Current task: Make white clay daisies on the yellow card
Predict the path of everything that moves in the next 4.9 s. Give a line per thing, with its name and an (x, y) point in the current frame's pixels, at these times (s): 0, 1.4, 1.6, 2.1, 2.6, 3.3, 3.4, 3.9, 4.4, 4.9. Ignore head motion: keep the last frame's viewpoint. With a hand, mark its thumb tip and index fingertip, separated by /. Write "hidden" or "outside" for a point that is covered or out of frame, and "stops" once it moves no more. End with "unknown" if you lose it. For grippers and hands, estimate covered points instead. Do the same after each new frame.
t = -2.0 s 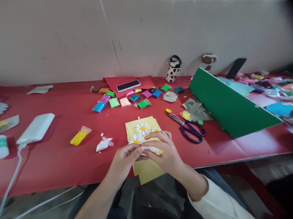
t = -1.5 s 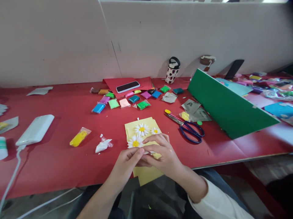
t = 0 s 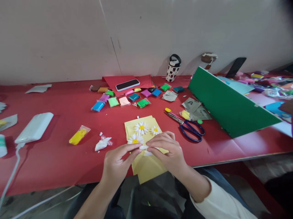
white clay petal: (143, 147) hidden hidden hidden (150, 154) (151, 156) (151, 157) (151, 156) (149, 157) (148, 158)
left hand: (139, 149)/(141, 145) (147, 152)/(149, 157) (148, 154)/(151, 155) (147, 151)/(151, 151) (145, 160)/(142, 146) (149, 158)/(149, 155) (149, 158)/(150, 154) (149, 158)/(149, 154) (150, 159)/(150, 156) (144, 161)/(144, 151)
right hand: (147, 147)/(146, 148) (144, 153)/(144, 150) (145, 153)/(143, 153) (146, 152)/(146, 153) (154, 153)/(151, 151) (151, 157)/(150, 152) (151, 157)/(150, 154) (151, 157)/(150, 154) (152, 156)/(152, 156) (153, 156)/(152, 157)

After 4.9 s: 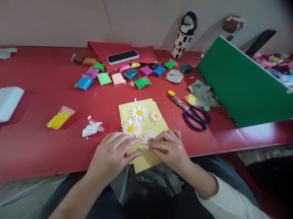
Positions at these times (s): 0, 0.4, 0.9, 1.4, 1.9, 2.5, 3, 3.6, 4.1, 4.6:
left hand: (140, 152)/(140, 141) (138, 152)/(137, 145) (142, 151)/(140, 148) (141, 150)/(143, 147) (144, 151)/(146, 144) (147, 152)/(147, 145) (148, 152)/(147, 146) (147, 152)/(147, 145) (145, 151)/(146, 146) (147, 154)/(148, 146)

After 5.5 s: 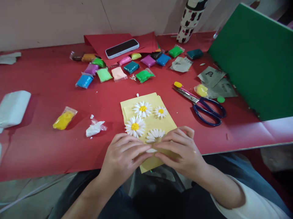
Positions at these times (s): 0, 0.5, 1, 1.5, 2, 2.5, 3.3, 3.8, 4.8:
left hand: (152, 152)/(152, 147) (152, 153)/(152, 148) (154, 156)/(152, 146) (149, 153)/(145, 138) (145, 151)/(142, 150) (152, 153)/(150, 143) (154, 155)/(153, 149) (157, 156)/(154, 148) (153, 158)/(152, 149)

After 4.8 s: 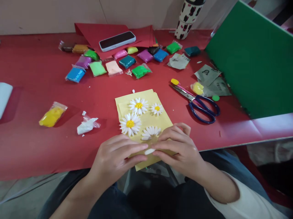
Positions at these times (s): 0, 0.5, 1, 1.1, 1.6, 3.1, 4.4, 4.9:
left hand: (148, 156)/(147, 147) (148, 155)/(146, 147) (151, 160)/(148, 146) (153, 159)/(149, 149) (151, 152)/(151, 154) (149, 155)/(147, 145) (149, 153)/(149, 149) (148, 153)/(147, 146)

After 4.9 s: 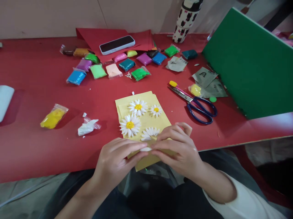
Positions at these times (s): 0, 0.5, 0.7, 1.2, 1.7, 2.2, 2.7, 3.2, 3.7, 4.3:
left hand: (148, 153)/(147, 147) (148, 153)/(147, 148) (148, 153)/(147, 148) (149, 153)/(148, 148) (149, 154)/(147, 149) (144, 153)/(139, 137) (135, 150)/(132, 134) (134, 145)/(136, 138) (145, 147)/(138, 146) (144, 145)/(137, 149)
right hand: (152, 148)/(151, 148) (150, 148)/(149, 147) (151, 148)/(150, 147) (152, 148)/(151, 148) (152, 149)/(151, 144) (153, 146)/(153, 147) (154, 143)/(152, 144) (154, 142)/(153, 144) (153, 141)/(152, 145) (151, 142)/(152, 144)

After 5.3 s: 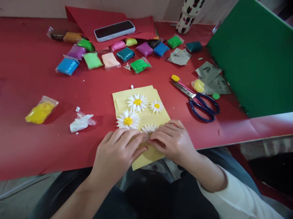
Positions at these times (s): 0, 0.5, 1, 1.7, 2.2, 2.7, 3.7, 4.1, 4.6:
bag of white clay: (81, 123) (81, 123) (81, 123) (100, 127) (114, 128) (91, 128) stops
left hand: (145, 145)/(145, 135) (142, 145)/(139, 131) (101, 127)/(103, 117) (100, 127)/(101, 118) (111, 125)/(114, 123) (76, 148)/(85, 102) (62, 126)/(105, 102) (54, 126)/(98, 100) (67, 124)/(106, 101)
right hand: (152, 137)/(155, 141) (155, 135)/(161, 138) (168, 117)/(172, 124) (137, 130)/(132, 127) (150, 119)/(141, 126) (141, 147)/(141, 145) (104, 198)/(91, 175) (104, 192)/(92, 166) (110, 192)/(97, 168)

